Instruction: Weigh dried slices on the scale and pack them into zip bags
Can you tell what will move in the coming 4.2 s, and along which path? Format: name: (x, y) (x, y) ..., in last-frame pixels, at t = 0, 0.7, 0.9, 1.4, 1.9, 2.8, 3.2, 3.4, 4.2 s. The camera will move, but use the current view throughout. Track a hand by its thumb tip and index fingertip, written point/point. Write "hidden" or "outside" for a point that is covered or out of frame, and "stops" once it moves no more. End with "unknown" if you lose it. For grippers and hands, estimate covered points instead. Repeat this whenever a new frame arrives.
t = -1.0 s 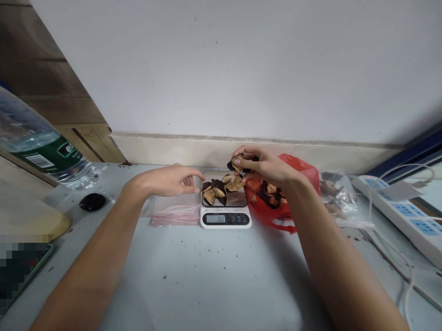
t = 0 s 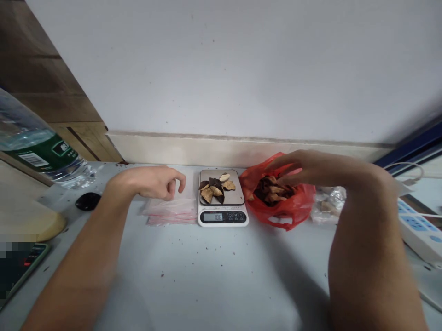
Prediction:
clear zip bag: (173, 202) (184, 181) (185, 180) (191, 168) (179, 183) (188, 186) (182, 191) (182, 186) (172, 188)
portion of tan and brown dried slices: (215, 188) (215, 188) (215, 188) (215, 188) (216, 188) (209, 180) (212, 188) stops
left hand: (167, 198)/(177, 197) (194, 167)/(182, 153) (198, 157)/(182, 147) (207, 185)/(203, 143) (193, 193)/(195, 163) (216, 200)/(206, 173) (216, 192)/(204, 168) (209, 188)/(200, 163) (188, 196)/(187, 170)
right hand: (281, 182)/(265, 182) (197, 164)/(202, 168) (203, 168)/(216, 178) (210, 156)/(225, 159) (219, 196)/(216, 184) (207, 179)/(205, 164) (209, 141)/(210, 147) (226, 167)/(223, 165) (220, 188)/(208, 180)

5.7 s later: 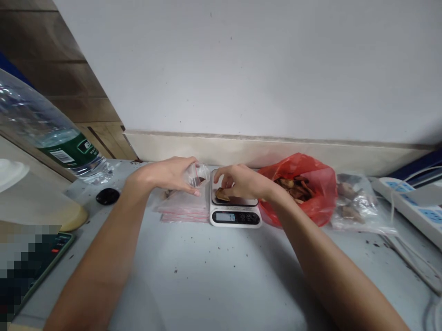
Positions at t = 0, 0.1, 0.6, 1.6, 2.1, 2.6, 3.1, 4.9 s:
clear zip bag: (184, 188) (183, 188) (199, 176) (220, 180) (221, 175) (239, 173) (404, 174) (375, 194)
portion of tan and brown dried slices: (223, 194) (225, 190) (198, 188) (222, 190) (217, 189) (229, 180) (392, 157) hidden
left hand: (202, 194)/(198, 174) (202, 195)/(200, 174) (217, 157)/(217, 152) (220, 151)/(222, 166) (211, 147)/(211, 159) (256, 146)/(249, 135) (287, 203)/(280, 202) (264, 194)/(279, 192)
right hand: (222, 195)/(215, 189) (222, 188)/(218, 183) (223, 167)/(230, 168) (231, 154)/(235, 136) (245, 154)/(248, 140) (251, 170)/(244, 172) (402, 206)/(375, 190) (283, 195)/(275, 176)

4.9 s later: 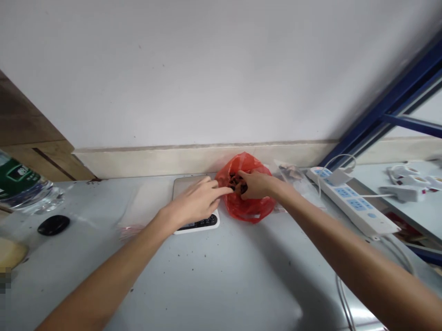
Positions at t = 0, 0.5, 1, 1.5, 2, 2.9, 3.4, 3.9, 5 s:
clear zip bag: (146, 204) (146, 204) (146, 204) (146, 204) (146, 204) (143, 214) (129, 199) (132, 201) (148, 203)
portion of pale and dark dried slices: (240, 185) (249, 184) (223, 168) (190, 189) (192, 188) (192, 188) (192, 188) (192, 188) (197, 187)
left hand: (216, 198)/(231, 194) (215, 197)/(225, 206) (177, 182)/(182, 180) (156, 194)/(165, 186) (154, 191)/(163, 187) (138, 230)/(151, 217) (148, 180)/(150, 170) (154, 170)/(153, 166) (163, 213)/(174, 183)
right hand: (239, 195)/(234, 179) (252, 186)/(247, 191) (217, 177)/(214, 181) (180, 194)/(182, 192) (229, 162)/(241, 164) (224, 163)/(235, 167) (155, 191)/(150, 180) (161, 179)/(170, 183) (207, 198)/(195, 188)

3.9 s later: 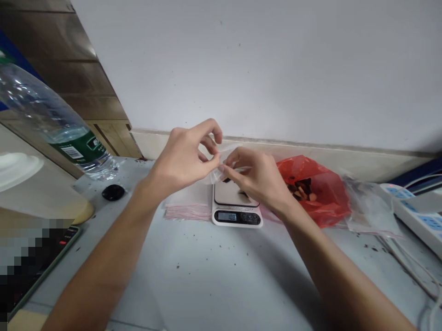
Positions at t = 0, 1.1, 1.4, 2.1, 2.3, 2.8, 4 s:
clear zip bag: (204, 182) (200, 187) (209, 187) (195, 179) (197, 182) (225, 175) (237, 187)
portion of pale and dark dried slices: (229, 178) (244, 179) (244, 183) (231, 176) (223, 162) (231, 189) (235, 198)
left hand: (217, 155)/(219, 150) (209, 199)/(218, 172) (222, 207)/(228, 178) (211, 183)/(210, 160) (215, 188)/(216, 163) (223, 151)/(216, 159) (234, 160)/(228, 172)
right hand: (220, 165)/(226, 170) (253, 193)/(238, 180) (246, 185)/(241, 188) (237, 177)/(228, 184) (233, 165)/(222, 164) (243, 156)/(252, 158) (242, 169)/(236, 152)

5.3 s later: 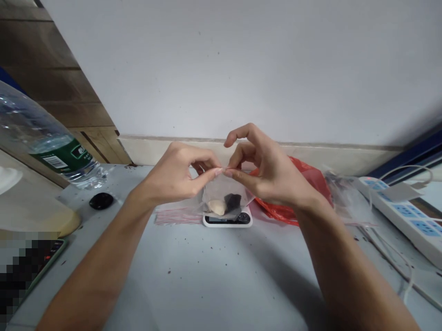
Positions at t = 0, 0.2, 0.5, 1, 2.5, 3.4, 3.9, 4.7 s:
clear zip bag: (222, 194) (220, 194) (217, 186) (219, 183) (347, 192) stops
portion of pale and dark dried slices: (224, 204) (220, 206) (215, 198) (216, 194) hidden hidden hidden hidden
handful of dark dried slices: hidden hidden hidden hidden hidden (272, 178) (277, 177) (287, 173)
left hand: (218, 170)/(218, 180) (215, 167)/(211, 178) (207, 164)/(200, 174) (200, 161)/(197, 170) (286, 186)/(280, 193) (246, 194)/(241, 204) (248, 195)/(244, 206) (243, 189)/(239, 204)
right hand: (222, 173)/(224, 151) (225, 174)/(222, 146) (236, 169)/(229, 138) (247, 169)/(238, 144) (351, 178)/(328, 178) (266, 189)/(268, 179) unknown

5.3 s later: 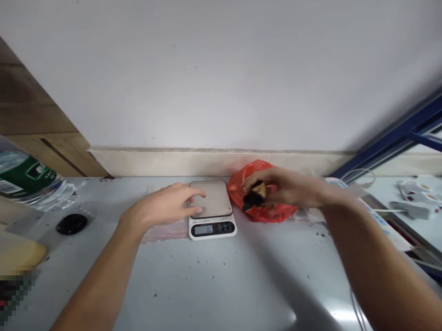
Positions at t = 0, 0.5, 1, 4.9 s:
handful of dark dried slices: (255, 195) (201, 199) (205, 196) (205, 196)
left hand: (199, 207)/(203, 198) (182, 211)/(187, 204) (168, 223)/(170, 211) (163, 202)/(164, 205)
right hand: (260, 199)/(243, 198) (215, 198)/(199, 199) (220, 185)/(210, 178) (271, 180)/(262, 178)

